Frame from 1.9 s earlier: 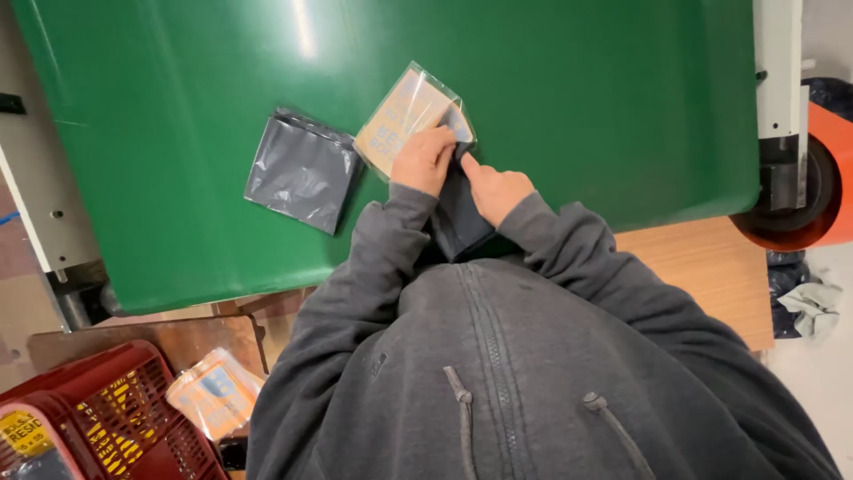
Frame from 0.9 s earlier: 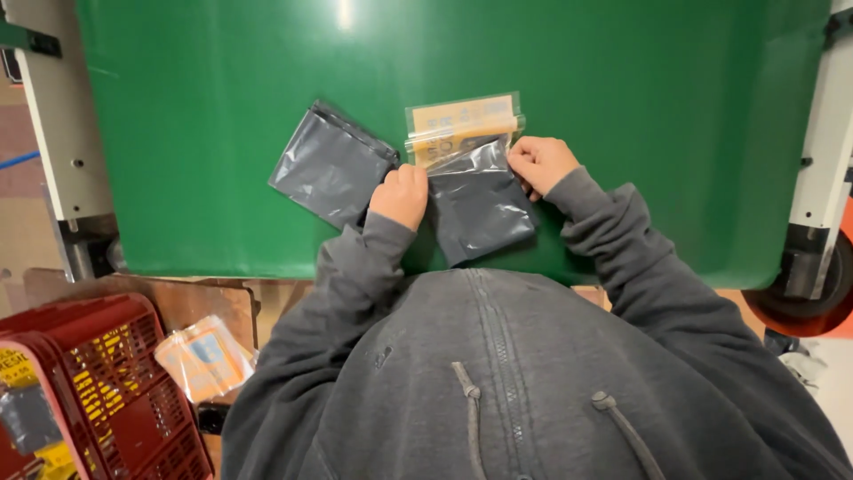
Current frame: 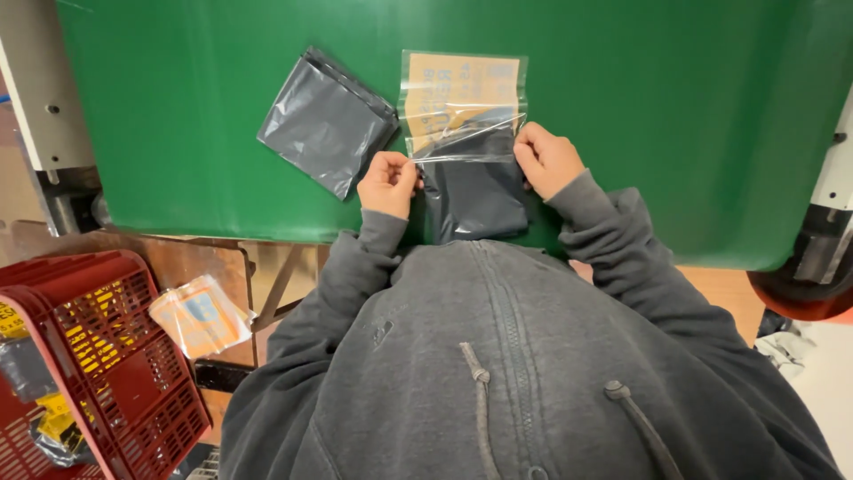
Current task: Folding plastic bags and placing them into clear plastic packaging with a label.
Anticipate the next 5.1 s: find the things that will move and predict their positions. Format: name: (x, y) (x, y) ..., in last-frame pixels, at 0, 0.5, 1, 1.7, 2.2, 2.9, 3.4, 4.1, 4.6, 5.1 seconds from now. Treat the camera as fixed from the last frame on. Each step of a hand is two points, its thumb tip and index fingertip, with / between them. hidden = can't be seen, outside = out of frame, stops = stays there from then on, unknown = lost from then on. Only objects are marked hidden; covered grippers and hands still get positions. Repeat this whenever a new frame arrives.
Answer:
black plastic bag: (473, 184) (479, 179) (399, 216) outside hidden hidden hidden hidden hidden hidden
clear package with yellow label: (462, 107) (473, 157) (395, 212) outside hidden hidden hidden hidden hidden hidden
black plastic bag: (327, 124) (327, 124) (327, 124) (477, 98) (472, 52) (502, 171) (474, 176) (414, 191) (432, 185) (431, 194)
clear package with yellow label: (201, 316) (201, 316) (201, 316) (201, 316) (225, 327) (220, 194) (387, 95) (368, 110) (371, 101) (354, 140)
left hand: (409, 166)/(408, 165) (428, 225)/(425, 218) (388, 344)/(330, 247) outside (239, 333)/(233, 332) (253, 213)/(258, 210) (407, 144)/(400, 142) (383, 146)/(384, 145) (404, 147)/(401, 131) (421, 153)/(398, 136)
right hand: (519, 151)/(520, 159) (522, 205)/(532, 212) (446, 206)/(453, 225) (479, 101)/(516, 78) (484, 59)/(493, 55) (520, 158)/(527, 158) (493, 170)/(498, 157) (416, 170)/(424, 152) (421, 171)/(429, 152) (426, 182)/(435, 135)

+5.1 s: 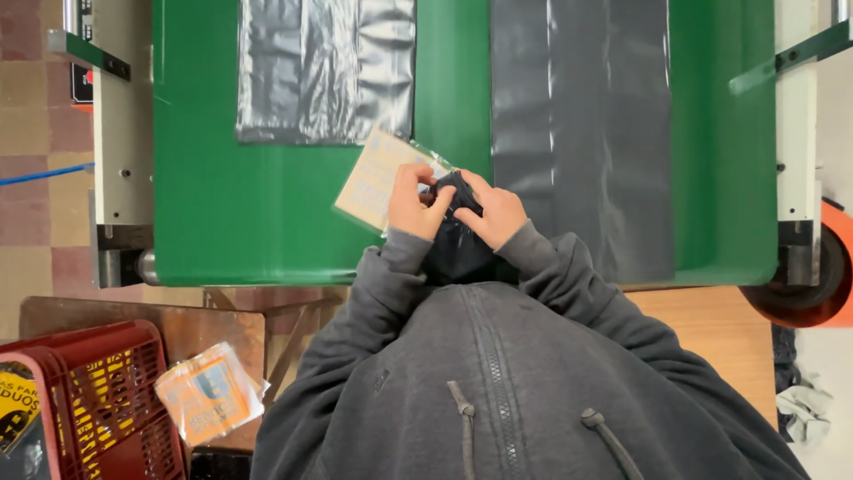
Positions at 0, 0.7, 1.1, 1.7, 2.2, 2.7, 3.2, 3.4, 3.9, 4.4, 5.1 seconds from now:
black plastic bag: (458, 229) (445, 248) (433, 240) (412, 237) (412, 233) (401, 246) (281, 379) (219, 464) outside hidden hidden
clear package with yellow label: (386, 181) (376, 183) (376, 175) (360, 179) (370, 179) (388, 239) (265, 388) outside outside hidden hidden
black plastic bag: (327, 69) (327, 69) (327, 69) (327, 69) (327, 69) (327, 69) (327, 69) (327, 69) (327, 69) (327, 69) (399, 58)
left hand: (454, 189)/(433, 174) (437, 190)/(438, 187) (395, 240)/(392, 230) (371, 247)/(364, 255) (377, 243)/(365, 244) (389, 308)/(383, 303) (281, 441)/(232, 424) (234, 466)/(217, 454) outside unknown
right hand: (456, 216)/(464, 173) (444, 216)/(436, 202) (456, 194)/(453, 180) (428, 191)/(436, 191) (434, 201)/(448, 203) (459, 266)/(460, 265) (322, 357)/(326, 366) (205, 459)/(204, 472) (367, 265)/(370, 263) (456, 124)/(490, 128) (485, 185)/(492, 163)

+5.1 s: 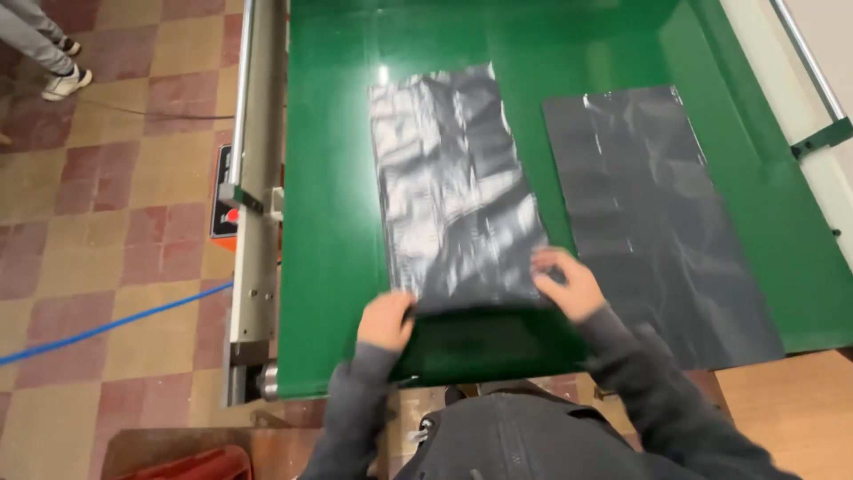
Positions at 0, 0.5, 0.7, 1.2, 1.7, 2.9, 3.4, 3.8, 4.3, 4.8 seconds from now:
black plastic bag: (456, 193) (450, 205) (454, 204) (454, 209) (457, 224) (481, 259) (386, 269) stops
black plastic bag: (656, 224) (656, 224) (656, 224) (656, 224) (656, 224) (656, 224) (656, 224) (636, 216) (568, 158) (579, 153)
left hand: (412, 314)/(411, 304) (377, 181)/(369, 183) (373, 168)/(365, 173) (405, 178)/(408, 180) (381, 239)/(372, 225) (458, 262)/(448, 272) (592, 370)/(626, 312) (618, 339)/(613, 333) (495, 148)/(487, 148) (550, 138)/(544, 125)
right hand: (533, 276)/(537, 255) (493, 156)/(511, 151) (486, 144)/(494, 114) (468, 142)/(464, 126) (520, 232)/(514, 210) (505, 271)/(502, 274) (673, 348)/(694, 314) (724, 338)/(706, 311) (611, 94)/(617, 82) (601, 90)/(604, 72)

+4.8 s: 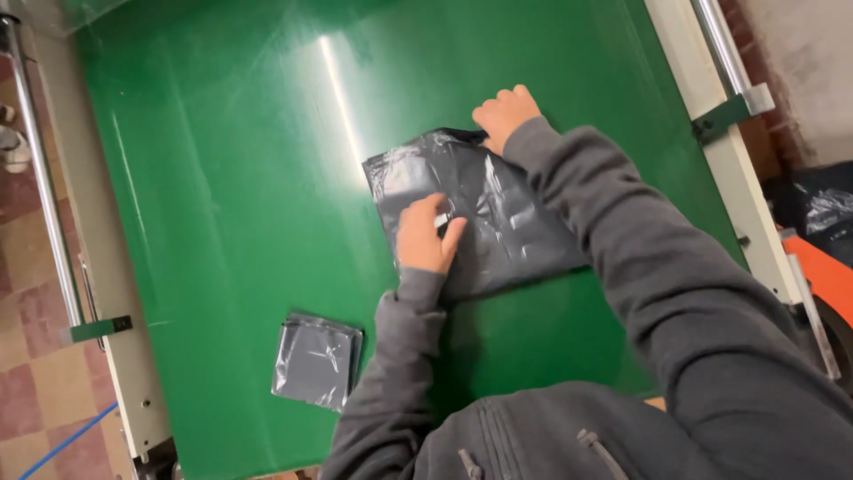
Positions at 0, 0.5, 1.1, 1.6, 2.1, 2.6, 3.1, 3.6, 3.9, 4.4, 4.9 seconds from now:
black plastic bag: (480, 216) (480, 245) (483, 264) (516, 282) (519, 305) (532, 297) (565, 272) (538, 379) (538, 365) (490, 402) (466, 404)
clear package with yellow label: outside outside outside outside outside outside outside (325, 476) (393, 402) (379, 421) (378, 406)
left hand: (442, 211)/(433, 195) (399, 246)/(384, 234) (440, 336)/(429, 298) (463, 278)/(473, 288) (476, 311)/(466, 310) outside outside (429, 392)/(426, 390) (458, 363)/(458, 362) (465, 385)/(448, 358) (449, 370)/(451, 364)
right hand: (490, 142)/(488, 123) (543, 269)/(533, 261) (511, 280)/(525, 238) (541, 313)/(538, 309) (544, 296)/(548, 269) (525, 322)/(525, 313) (547, 290)/(555, 279) (542, 381)/(540, 359) (552, 377)/(558, 366) (499, 406)/(506, 390) (471, 392)/(462, 374)

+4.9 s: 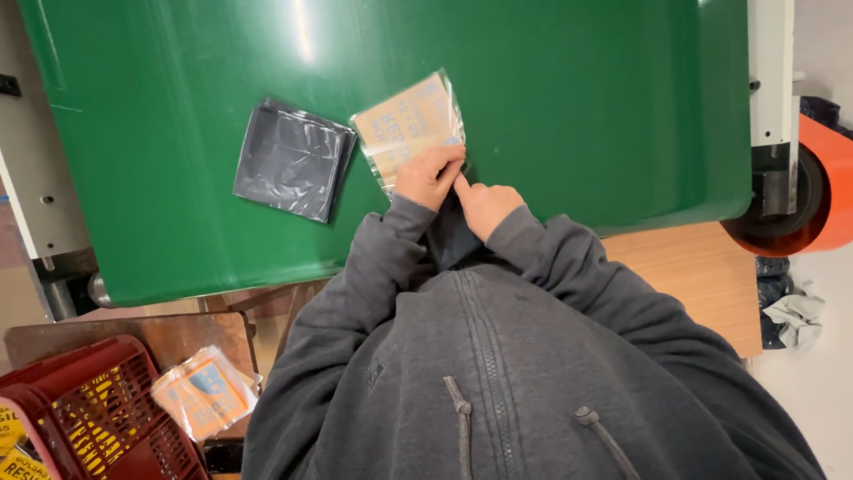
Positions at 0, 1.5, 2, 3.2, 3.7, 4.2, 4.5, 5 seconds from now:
black plastic bag: (295, 160) (295, 160) (295, 160) (410, 99) (404, 107) (459, 192) (466, 208) (391, 210)
black plastic bag: (453, 224) (449, 227) (369, 331) hidden hidden hidden hidden hidden
clear package with yellow label: (411, 131) (451, 199) (396, 300) outside stops
clear package with yellow label: (205, 392) (205, 392) (205, 392) (205, 392) (212, 412) (223, 217) (319, 149) (313, 148)
left hand: (459, 163)/(463, 156) (407, 282)/(396, 282) (329, 408)/(325, 410) (228, 411)/(210, 414) (240, 408)/(232, 410) (261, 230)/(264, 228) (375, 171)/(358, 166) (378, 170)/(360, 153)
right hand: (471, 200)/(463, 182) (494, 249)/(501, 240) (442, 265)/(441, 259) (415, 98)/(423, 110) (412, 108)/(428, 103) (479, 189)/(486, 179) (486, 197)/(487, 190) (406, 200)/(407, 180)

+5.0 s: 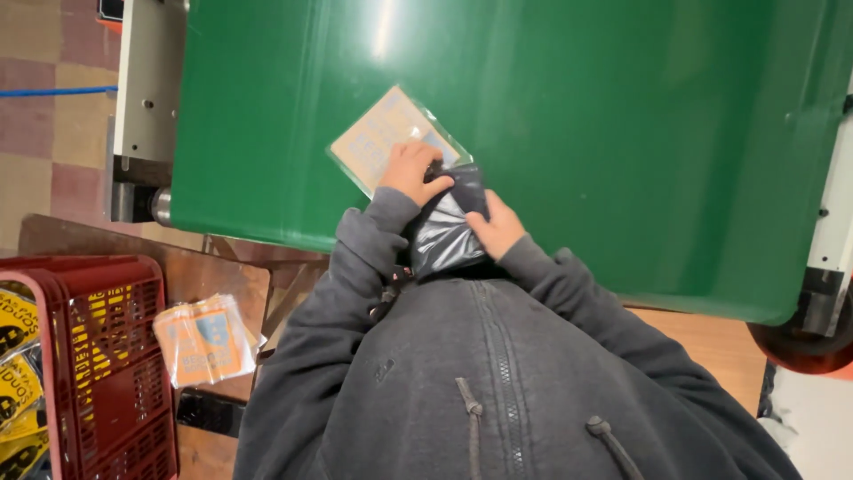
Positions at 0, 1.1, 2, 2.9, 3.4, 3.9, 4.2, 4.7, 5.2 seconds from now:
black plastic bag: (448, 223) (420, 231) (370, 309) (87, 338) hidden hidden hidden hidden hidden
clear package with yellow label: (395, 144) (382, 163) (358, 310) (64, 350) hidden hidden hidden hidden hidden
black plastic bag: hidden hidden hidden (292, 69) (292, 69) (434, 56) (459, 50) (480, 127) (480, 134)
left hand: (449, 182)/(436, 161) (367, 240)/(364, 243) (312, 426)/(280, 343) outside unknown
right hand: (468, 218)/(473, 199) (453, 195)/(453, 198) (372, 305)/(372, 314) (372, 240)/(371, 240) (480, 228)/(496, 211) (478, 163)/(484, 158) (513, 181)/(513, 179) (559, 86)/(562, 93) (524, 88)/(555, 54)

